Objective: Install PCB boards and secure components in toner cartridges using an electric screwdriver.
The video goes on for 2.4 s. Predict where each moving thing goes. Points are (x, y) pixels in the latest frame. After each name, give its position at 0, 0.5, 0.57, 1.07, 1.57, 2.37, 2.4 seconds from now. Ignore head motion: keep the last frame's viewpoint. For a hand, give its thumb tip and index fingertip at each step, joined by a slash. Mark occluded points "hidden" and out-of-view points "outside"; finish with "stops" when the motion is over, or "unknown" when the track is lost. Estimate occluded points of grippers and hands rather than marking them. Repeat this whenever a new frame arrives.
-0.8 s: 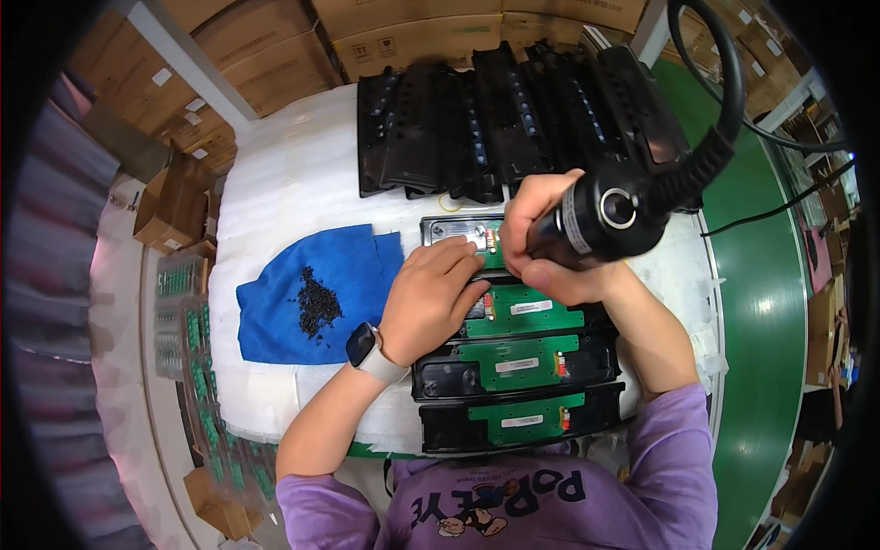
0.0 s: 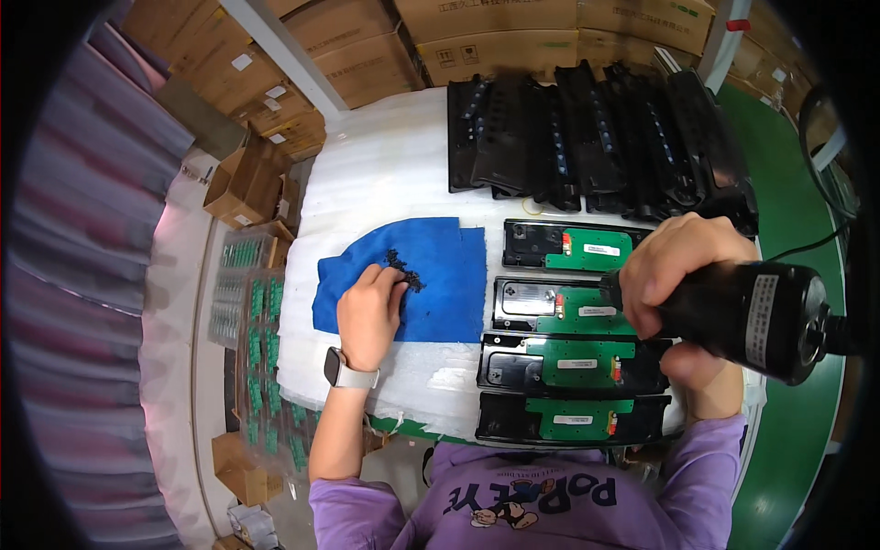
black electric screwdriver: (729, 309) (752, 198) (762, 189) (781, 206) (767, 200) (698, 183) (699, 184)
small black screw: hidden (429, 254) (455, 248) (584, 253) (570, 263) hidden hidden
left hand: (404, 285)/(400, 279) (420, 252)/(430, 249) (440, 245)/(454, 244) (576, 250)/(588, 259) (564, 261)/(576, 256) (538, 224)/(545, 227) (537, 224)/(545, 227)
right hand: (661, 404)/(657, 294) (680, 242)/(676, 192) (703, 225)/(681, 181) (795, 177)/(737, 138) (753, 208)/(705, 159) (654, 192)/(655, 175) (651, 192)/(653, 175)

